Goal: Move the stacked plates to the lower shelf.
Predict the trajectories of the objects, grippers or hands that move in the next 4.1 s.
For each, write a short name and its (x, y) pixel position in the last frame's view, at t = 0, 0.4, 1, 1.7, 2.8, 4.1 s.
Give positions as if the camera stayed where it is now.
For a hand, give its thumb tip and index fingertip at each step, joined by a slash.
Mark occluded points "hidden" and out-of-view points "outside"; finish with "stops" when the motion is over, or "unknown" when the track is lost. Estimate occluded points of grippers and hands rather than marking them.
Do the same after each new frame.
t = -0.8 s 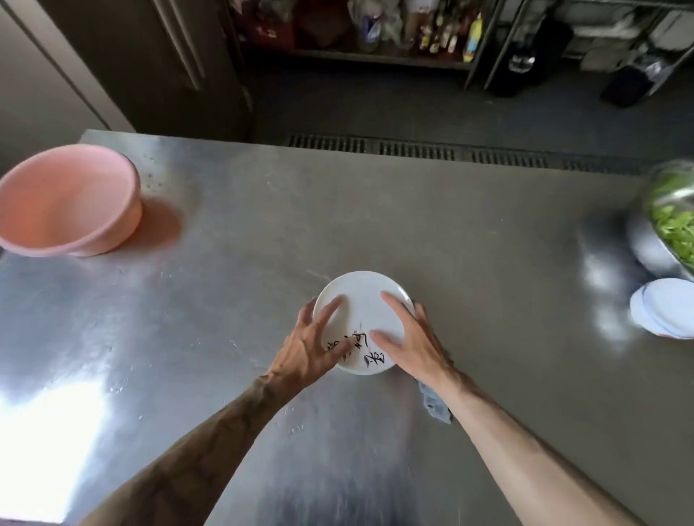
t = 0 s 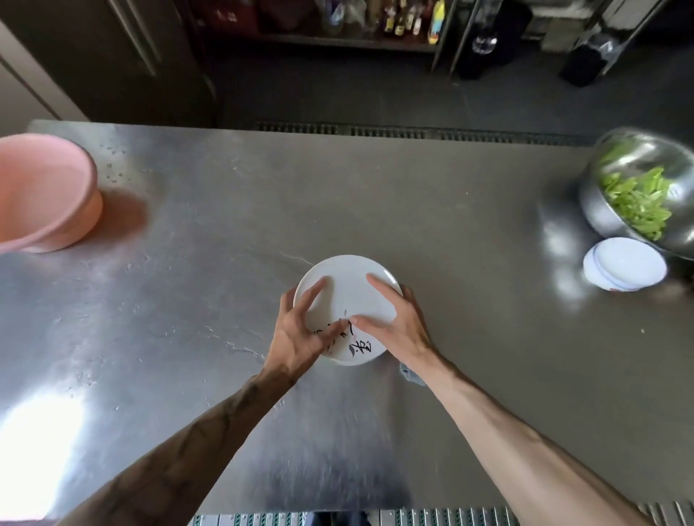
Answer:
stack of white plates with black calligraphy: (347, 310) (415, 341) outside outside (398, 390) (394, 378)
left hand: (345, 321)/(325, 281) (412, 358)/(392, 296) outside outside (398, 397)/(386, 371) (392, 382)/(380, 359)
right hand: (353, 319)/(369, 275) (421, 359)/(451, 300) outside outside (399, 398)/(407, 370) (396, 384)/(405, 359)

